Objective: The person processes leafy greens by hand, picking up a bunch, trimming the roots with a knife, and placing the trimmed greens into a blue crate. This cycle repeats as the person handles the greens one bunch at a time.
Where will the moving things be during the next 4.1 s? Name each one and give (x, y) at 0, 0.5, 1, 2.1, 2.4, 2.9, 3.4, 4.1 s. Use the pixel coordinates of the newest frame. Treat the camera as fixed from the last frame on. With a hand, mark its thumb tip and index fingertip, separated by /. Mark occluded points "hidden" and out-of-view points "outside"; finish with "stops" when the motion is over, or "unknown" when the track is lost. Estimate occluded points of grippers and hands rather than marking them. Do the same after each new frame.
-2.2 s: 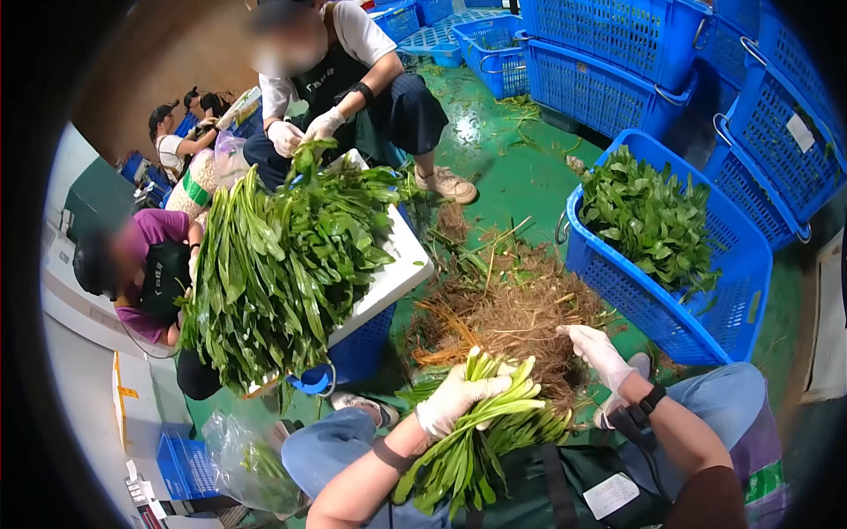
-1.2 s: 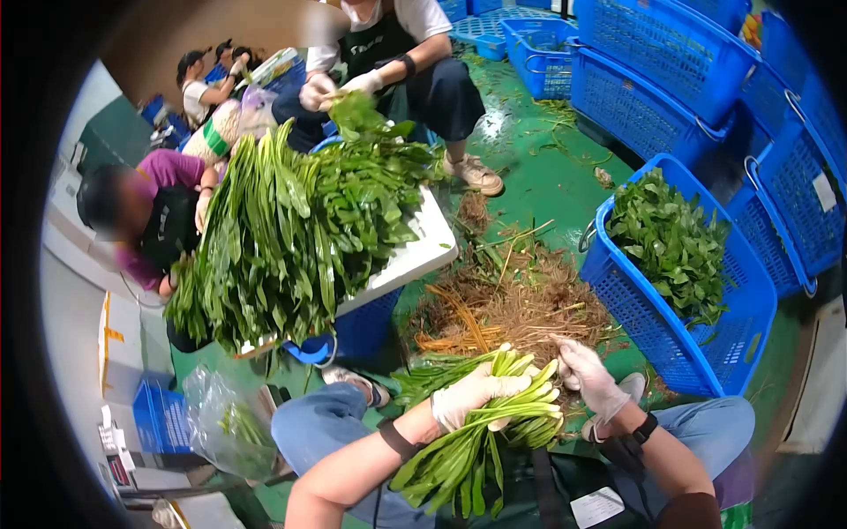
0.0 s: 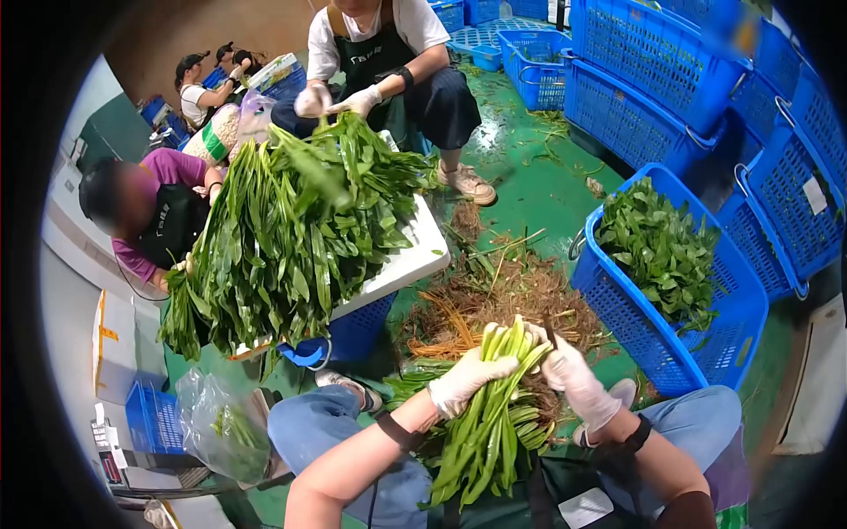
small knife: (549, 333) (587, 293) (644, 251) (563, 219) (546, 251) (524, 272) (537, 275) (634, 288)
bunch of long leafy greens: (490, 407) (515, 380) (546, 345) (321, 294) (145, 312) (217, 253) (218, 258) hidden
left hand: (517, 361)/(525, 351) (537, 393)/(518, 313) (502, 393)/(446, 287) (342, 309)/(327, 289) (148, 300)/(128, 283) (217, 217)/(209, 207) (202, 231)/(201, 223) (504, 352)/(504, 337)
right hand: (548, 353)/(533, 328) (540, 319)/(547, 306) (583, 287)/(592, 265) (567, 231)/(532, 240) (538, 267)/(524, 274) (514, 290)/(506, 288) (532, 299)/(519, 297) (620, 308)/(598, 293)

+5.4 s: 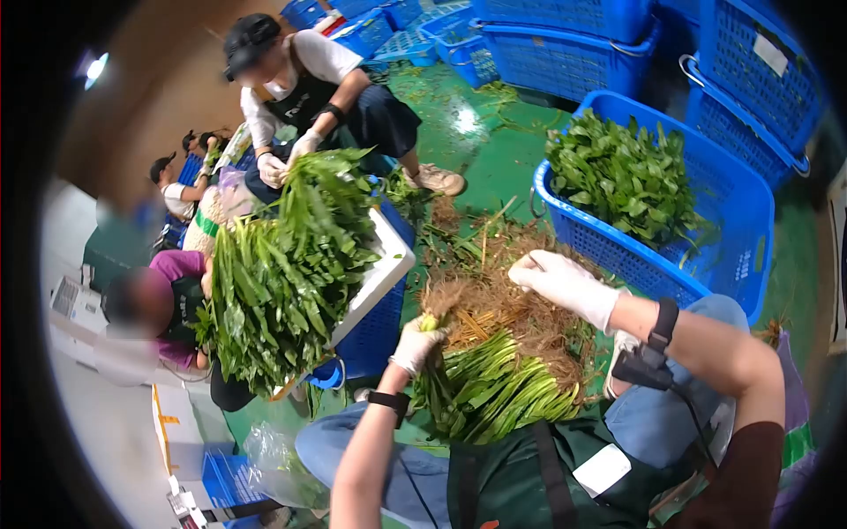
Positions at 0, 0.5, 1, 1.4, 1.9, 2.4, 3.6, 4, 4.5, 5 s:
small knife: (532, 262) (497, 298) (505, 290) (510, 285) (516, 278) (502, 286) (509, 320) (543, 316) (537, 270) (517, 292)
bunch of long leafy greens: (431, 360) (431, 370) (445, 369) (446, 372) (441, 386) (454, 385) (436, 393) (435, 394) (446, 391) (449, 391)
left hand: (448, 334)/(445, 321) (462, 349)/(469, 324) (430, 316)/(446, 303) (451, 323)/(462, 312) (448, 332)/(462, 323) (459, 336)/(475, 323) (465, 350)/(479, 337) (460, 359)/(479, 344) (466, 338)/(484, 329) (476, 340)/(495, 333)
right hand: (514, 275)/(524, 278) (456, 308)/(471, 286) (484, 286)/(478, 273) (486, 318)/(489, 296) (512, 285)/(505, 284) (473, 302)/(478, 298) (500, 330)/(496, 327) (537, 309)/(538, 309) (512, 291)/(514, 290) (484, 305)/(493, 295)

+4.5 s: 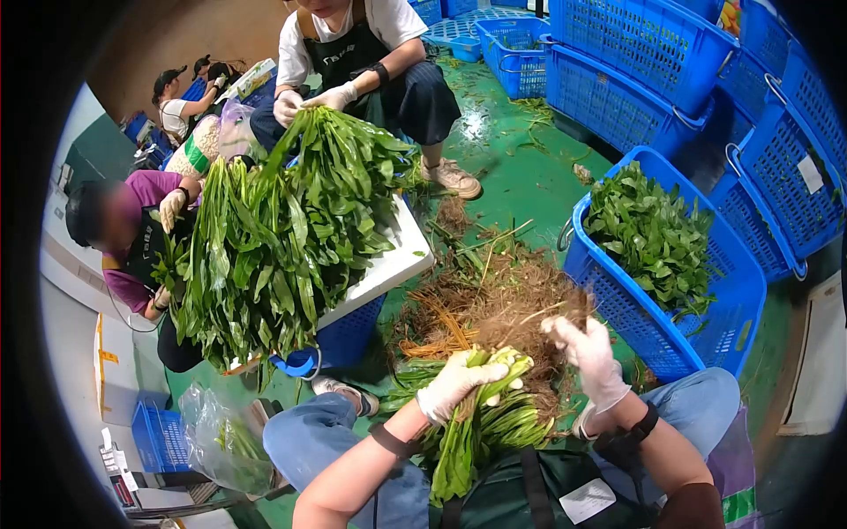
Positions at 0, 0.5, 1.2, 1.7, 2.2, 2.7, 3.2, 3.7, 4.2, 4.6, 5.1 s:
small knife: (582, 312) (566, 331) (553, 340) (552, 344) (553, 349) (539, 354) (531, 357) (524, 369) (547, 331) (526, 371) (535, 335)
left hand: (506, 369)/(517, 360) (519, 374)/(531, 367) (508, 367)/(521, 370) (489, 351)/(505, 344) (501, 368)/(520, 366) (515, 384)/(530, 381) (511, 378)/(525, 388) (515, 388)/(524, 394) (515, 397)/(519, 402) (523, 397)/(523, 398) (488, 343)/(502, 365)
right hand: (556, 327)/(551, 326) (530, 338)/(538, 328) (530, 354)/(521, 353) (556, 344)/(539, 342) (557, 344)/(546, 351) (522, 368)/(527, 351) (540, 372)/(524, 353) (533, 380)/(510, 365) (554, 335)/(543, 334) (518, 387)/(506, 368) (528, 352)/(524, 325)

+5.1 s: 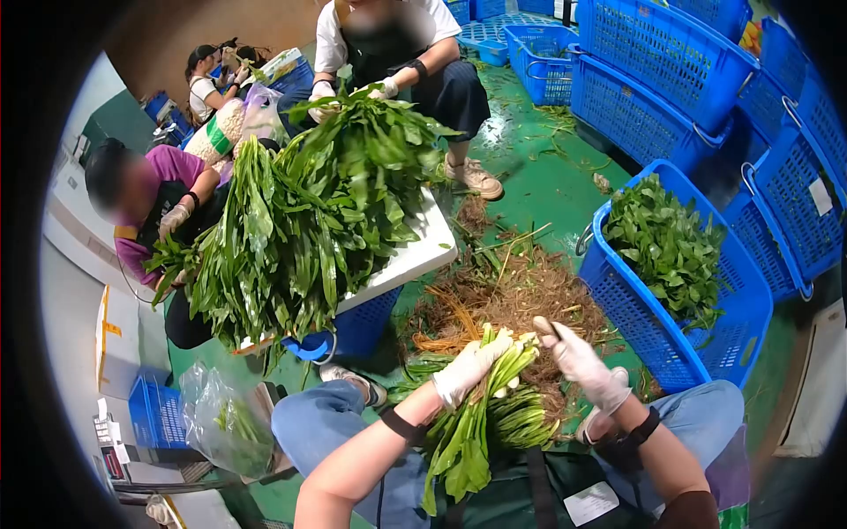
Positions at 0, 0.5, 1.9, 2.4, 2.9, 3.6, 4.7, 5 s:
small knife: (555, 331) (545, 330) (612, 299) (677, 234) (618, 254) (674, 272) (638, 306) (586, 344)
bunch of long leafy greens: (474, 410) (486, 426) (518, 407) (176, 247) (259, 215) hidden hidden hidden
bunch of long leafy greens: hidden hidden hidden hidden hidden hidden (434, 348) (484, 407)
left hand: (510, 334)/(521, 358) (525, 351)/(536, 392) (563, 382)/(566, 358) (174, 203)/(165, 188) (290, 179)/(237, 169) (440, 257)/(455, 232) (460, 300)/(462, 286) (511, 344)/(516, 332)
right hand: (547, 346)/(543, 321) (520, 373)/(498, 329) (544, 316)/(554, 302) (658, 242)/(623, 228) (591, 263)/(584, 257) (646, 303)/(645, 258) (626, 322)/(616, 304) (554, 354)/(554, 321)

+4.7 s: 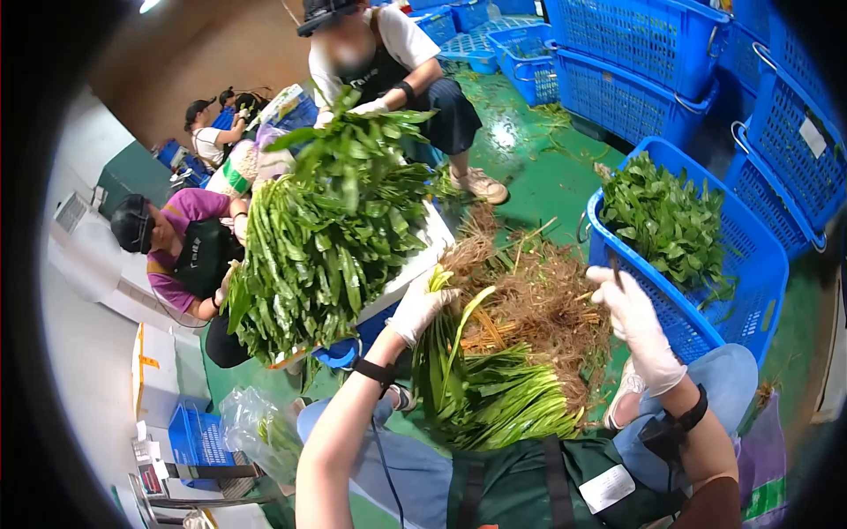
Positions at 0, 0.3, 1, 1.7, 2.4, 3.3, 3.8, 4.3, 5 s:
small knife: (615, 274) (568, 316) (556, 316) (547, 316) (560, 305) (556, 315) (553, 320) (554, 298) (567, 307)
bunch of long leafy greens: (439, 337) (483, 384) (481, 372) (492, 377) (488, 381) (478, 390) (489, 393) (462, 393) (502, 388)
left hand: (457, 292)/(459, 279) (500, 323)/(509, 314) (495, 306)/(504, 314) (507, 323)/(520, 329) (509, 329)/(525, 335) (505, 334)/(521, 339) (523, 339)/(534, 347) (505, 335)/(523, 346) (520, 332)/(527, 329)
right hand: (603, 290)/(596, 276) (537, 327)/(538, 298) (549, 295)/(537, 288) (532, 324)/(536, 329) (532, 314)/(533, 314) (552, 308)/(540, 293) (536, 329)/(540, 329) (558, 297)/(548, 299) (540, 310)/(539, 309)

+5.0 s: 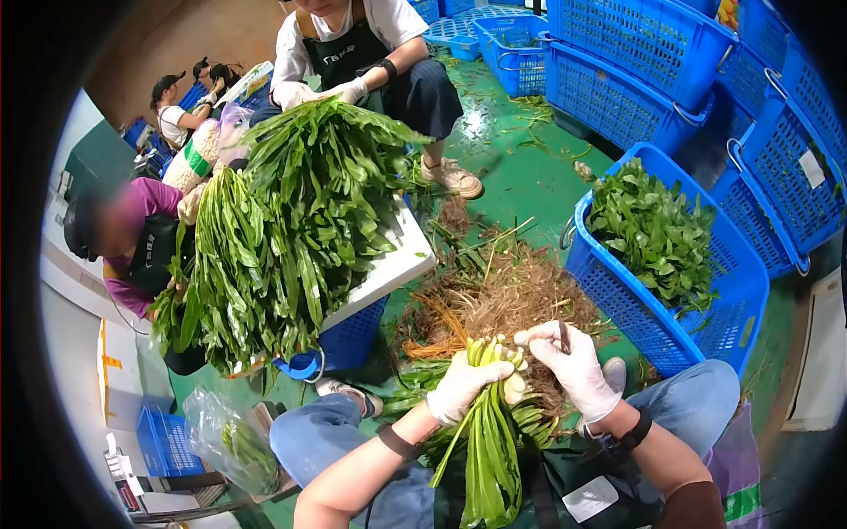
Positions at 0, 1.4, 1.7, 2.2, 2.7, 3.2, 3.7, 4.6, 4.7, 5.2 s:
small knife: (564, 337) (545, 360) (551, 335) (533, 353) (540, 342) (576, 312) (597, 280) (635, 247) (591, 269) (517, 263)
bunch of long leafy greens: (490, 423) (480, 431) (471, 425) (476, 420) (482, 410) (471, 416) (485, 413) (545, 333) (509, 372) (434, 389)
left hand: (510, 364)/(515, 357) (530, 386)/(524, 384) (518, 372)/(511, 367) (509, 379)/(503, 365) (500, 386)/(506, 354) (505, 379)/(499, 359) (508, 369)/(509, 343) (415, 338)/(406, 291) (452, 373)/(423, 293) (454, 391)/(436, 340)
right hand: (534, 340)/(530, 337) (529, 370)/(533, 369) (554, 347)/(543, 323) (526, 363)/(518, 353) (533, 363)/(519, 326) (550, 322)/(552, 285) (581, 284)/(556, 301) (587, 263)/(593, 259) (544, 298)/(550, 293) (483, 314)/(484, 274)

